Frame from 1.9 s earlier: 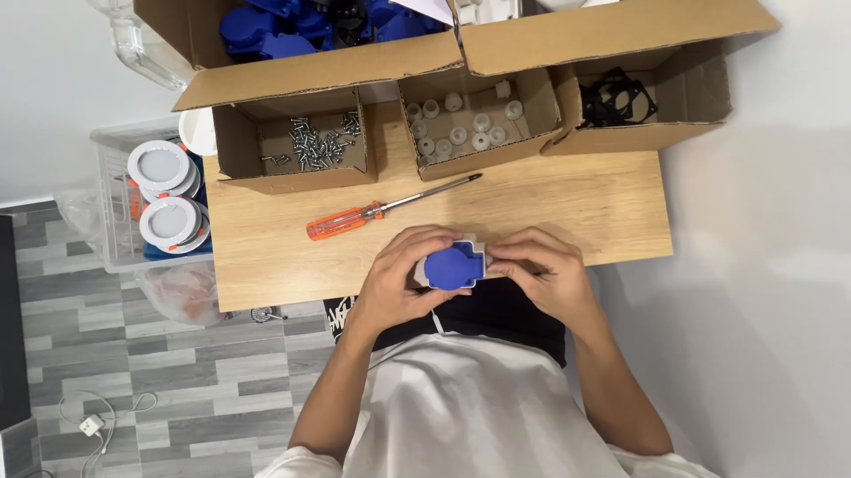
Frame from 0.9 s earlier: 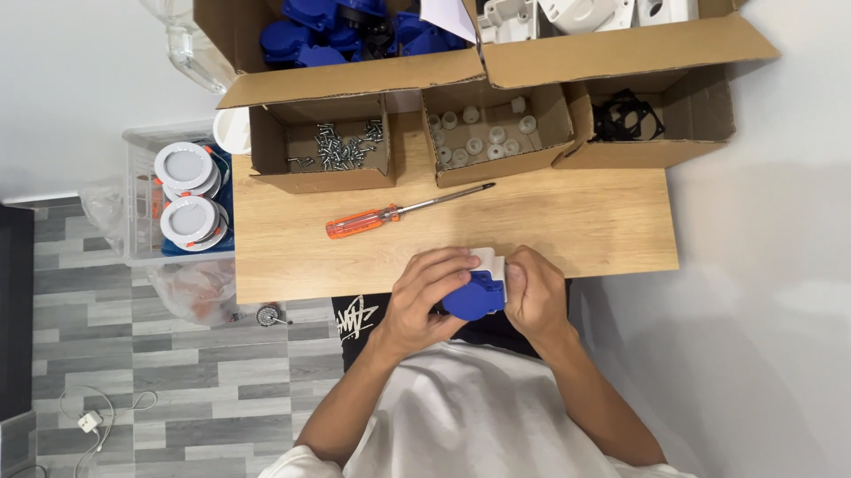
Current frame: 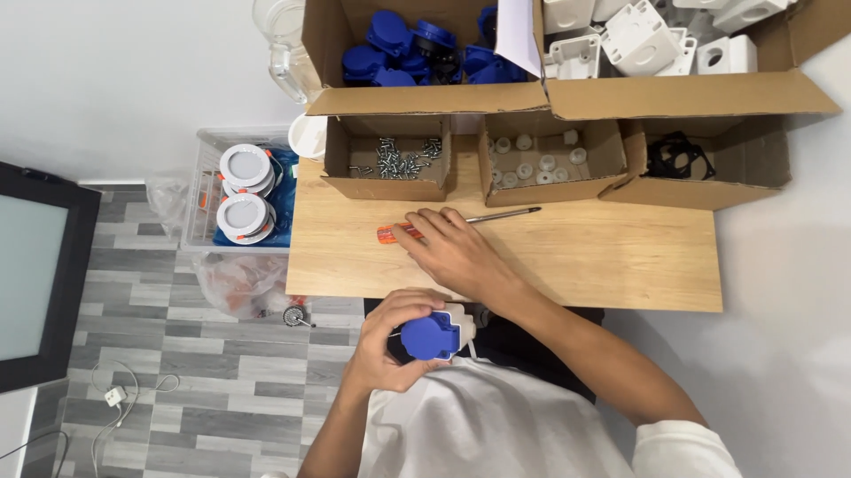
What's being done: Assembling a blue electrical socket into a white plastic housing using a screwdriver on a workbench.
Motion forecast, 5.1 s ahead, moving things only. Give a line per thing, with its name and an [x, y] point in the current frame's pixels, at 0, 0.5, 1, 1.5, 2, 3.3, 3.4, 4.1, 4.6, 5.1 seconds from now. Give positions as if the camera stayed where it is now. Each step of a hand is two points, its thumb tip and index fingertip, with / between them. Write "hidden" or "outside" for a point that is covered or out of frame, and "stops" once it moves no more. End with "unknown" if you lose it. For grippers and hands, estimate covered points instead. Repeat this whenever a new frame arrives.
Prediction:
blue socket in white housing: [433, 335] [454, 329] [481, 275] [487, 267] stops
orange-handled screwdriver: [455, 222] [456, 246] [490, 170] [418, 147] [391, 139] [569, 283] [567, 286] [565, 300] [558, 303] [543, 309]
small silver screw: hidden hidden hidden hidden hidden [435, 258] [437, 262] [431, 276] [429, 268] [426, 269]
left hand: [451, 359]/[430, 310] [463, 358]/[452, 305] [495, 299]/[482, 253] [498, 286]/[485, 238] [496, 284]/[487, 238] [443, 268]/[430, 233] [447, 272]/[437, 242] [420, 270]/[425, 265] stops
right hand: [413, 239]/[402, 229] [451, 265]/[450, 225] [526, 179]/[581, 154] [425, 160]/[434, 142] [396, 152]/[396, 138] [633, 301]/[658, 288] [628, 303]/[654, 291] [626, 321]/[650, 306] [614, 331]/[645, 321] [593, 339]/[617, 340]

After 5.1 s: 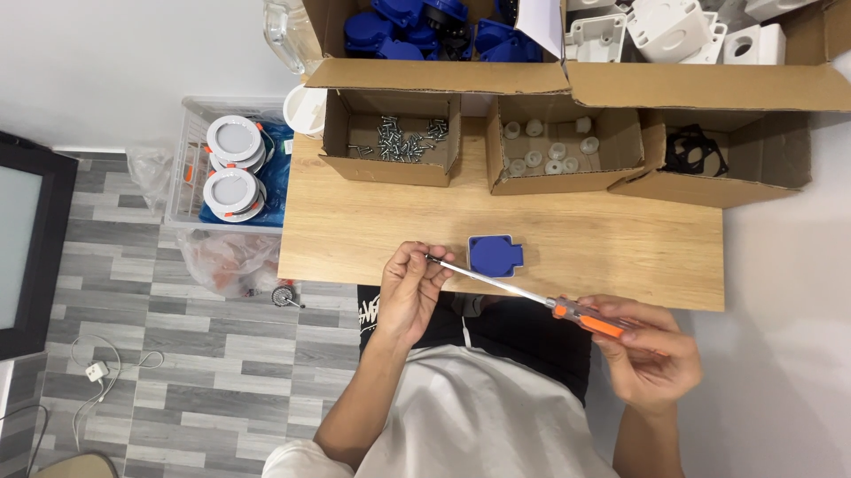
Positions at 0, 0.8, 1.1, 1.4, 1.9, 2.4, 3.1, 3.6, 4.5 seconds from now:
orange-handled screwdriver: [551, 304] [685, 246] [607, 211] [566, 210] [561, 184] [551, 189] [556, 195] [562, 216] [547, 207]
small silver screw: [429, 256] [531, 256] [528, 244] [521, 242] [524, 242] [527, 244] [525, 245] [528, 243] hidden
left hand: [420, 253]/[428, 252] [505, 276]/[491, 228] [524, 291]/[508, 222] [522, 296]/[512, 230] [519, 288]/[507, 232] stops
right hand: [600, 336]/[626, 339] [794, 248]/outside [648, 199]/[719, 124] [574, 195]/[612, 122] [520, 187]/[563, 112] [540, 178]/[536, 97] [495, 180]/[545, 132] [589, 221]/[525, 128] [521, 195]/[516, 142]

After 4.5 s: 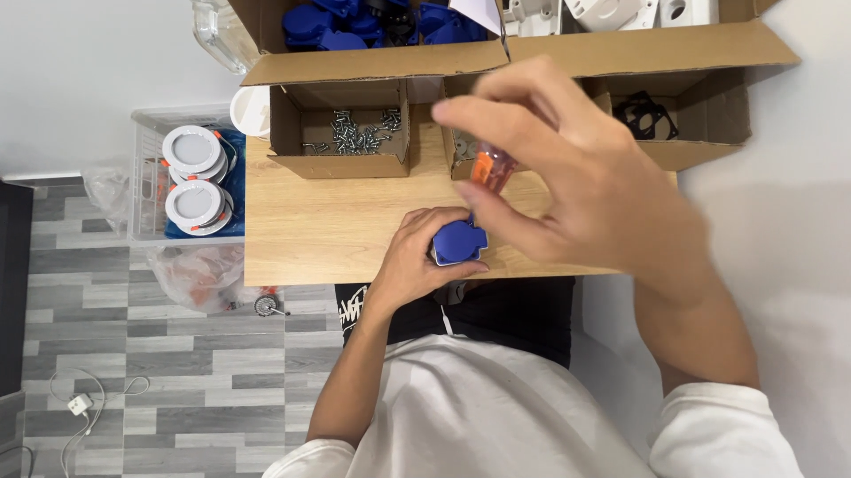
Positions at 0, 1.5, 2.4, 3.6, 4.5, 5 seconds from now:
orange-handled screwdriver: [485, 183] [487, 182] [485, 186] [487, 190] [499, 189] [497, 198]
right hand: [460, 174]/[444, 120] [443, 198]/[463, 134] [461, 199]/[453, 146] [435, 175]/[453, 141] [437, 184]/[462, 147] [503, 207]/[436, 148]

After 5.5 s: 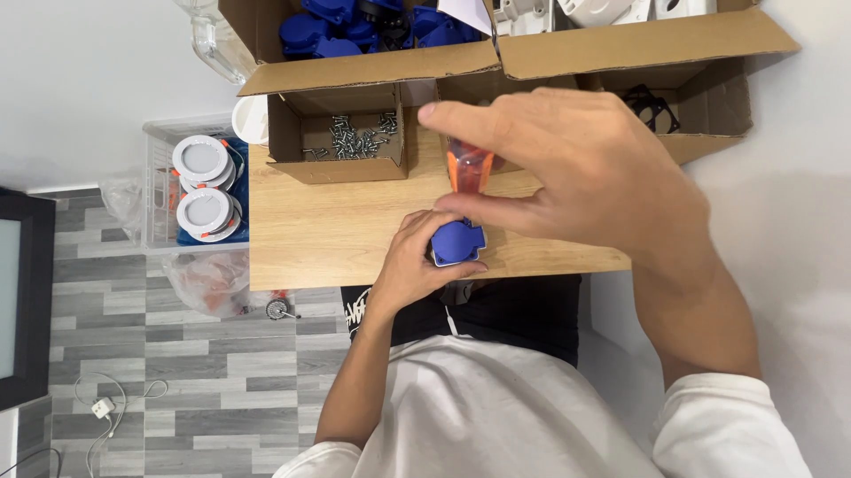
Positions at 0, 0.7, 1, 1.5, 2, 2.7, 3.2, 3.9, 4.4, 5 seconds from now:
orange-handled screwdriver: [468, 182] [477, 201] [483, 187] [501, 191] [462, 117] [405, 111] [443, 115] [552, 226] [544, 247] [548, 255]
small silver screw: hidden hidden hidden hidden hidden hidden [357, 116] [396, 229] [403, 254] [409, 263]
left hand: [485, 271]/[466, 220] [486, 271]/[469, 218] [485, 272]/[468, 219] [486, 273]/[470, 222] [487, 269]/[469, 225] [485, 270]/[469, 224] [485, 284]/[467, 221] [395, 240]/[390, 208] [412, 261]/[403, 246] [414, 269]/[405, 265]
right hand: [429, 194]/[429, 129] [499, 199]/[441, 171] [432, 195]/[451, 132] [457, 185]/[498, 174] [492, 136]/[566, 65] [404, 126]/[425, 91] [464, 138]/[510, 93] [644, 233]/[665, 209] [628, 248]/[646, 227] [633, 263]/[655, 234]

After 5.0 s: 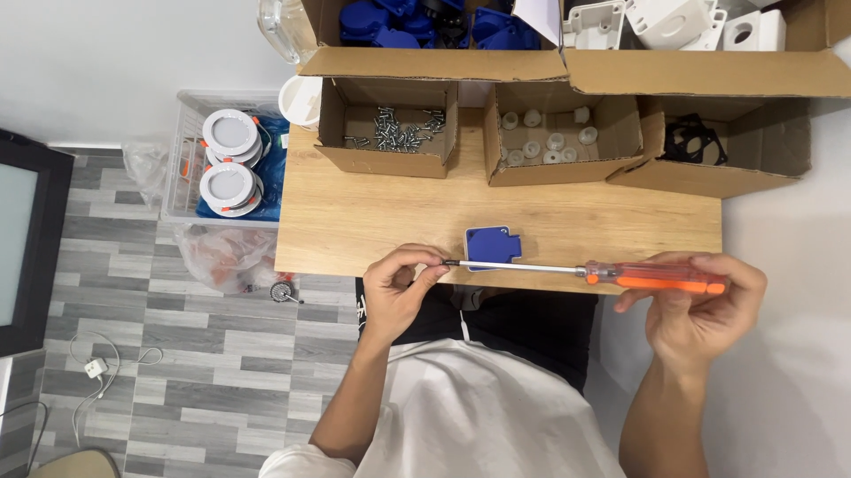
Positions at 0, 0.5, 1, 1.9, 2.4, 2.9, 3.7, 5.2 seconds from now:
orange-handled screwdriver: [588, 272] [592, 305] [618, 261] [571, 250] [571, 248] [566, 249] [560, 258] [557, 267]
small silver screw: [444, 263] [474, 311] [521, 262] [510, 259] [511, 261] stops
left hand: [446, 269]/[439, 264] [488, 318]/[481, 294] [514, 272]/[513, 237] stops
right hand: [678, 292]/[702, 265] [688, 318]/[720, 278] [706, 285]/[758, 231] [551, 256]/[629, 198] [634, 256]/[635, 180] [549, 242]/[619, 197] [577, 259]/[612, 202] [552, 323]/[583, 218]

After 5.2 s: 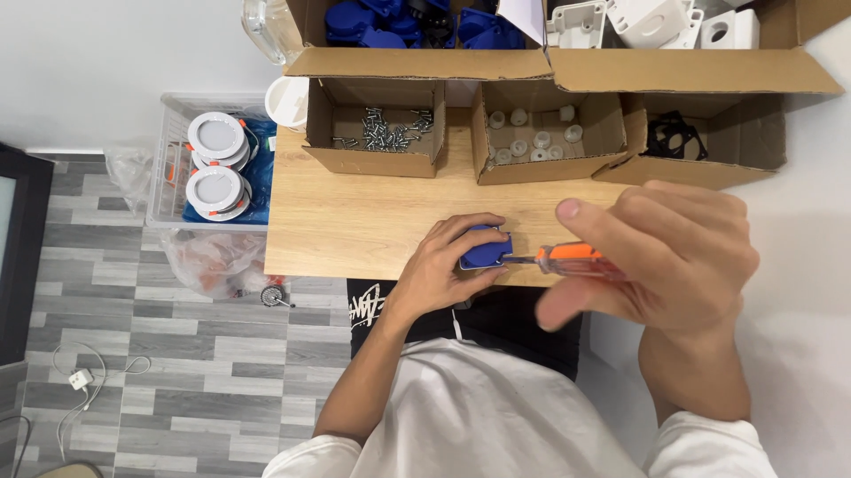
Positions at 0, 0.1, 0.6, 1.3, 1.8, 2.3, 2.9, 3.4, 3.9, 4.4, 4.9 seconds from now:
orange-handled screwdriver: [549, 259] [548, 258] [545, 267] [553, 272] [544, 261] [542, 256] [537, 253] [537, 240] [569, 230] [458, 107] [461, 106]
left hand: [505, 270]/[505, 238] [505, 269]/[505, 237] [506, 271]/[504, 238] [505, 269]/[505, 238] [506, 269]/[505, 238] [505, 270]/[505, 236] [505, 270]/[505, 237] [505, 257]/[495, 236] [508, 265]/[495, 236] [508, 271]/[488, 227] [506, 266]/[489, 225]
right hand: [546, 314]/[573, 210] [602, 325]/[566, 215] [554, 302]/[568, 241] [583, 298]/[538, 254] [536, 289]/[547, 224] [552, 275]/[520, 208] [531, 293]/[542, 218] [504, 247]/[563, 199] [610, 249]/[599, 238] [460, 127]/[473, 86] [456, 120]/[480, 97]

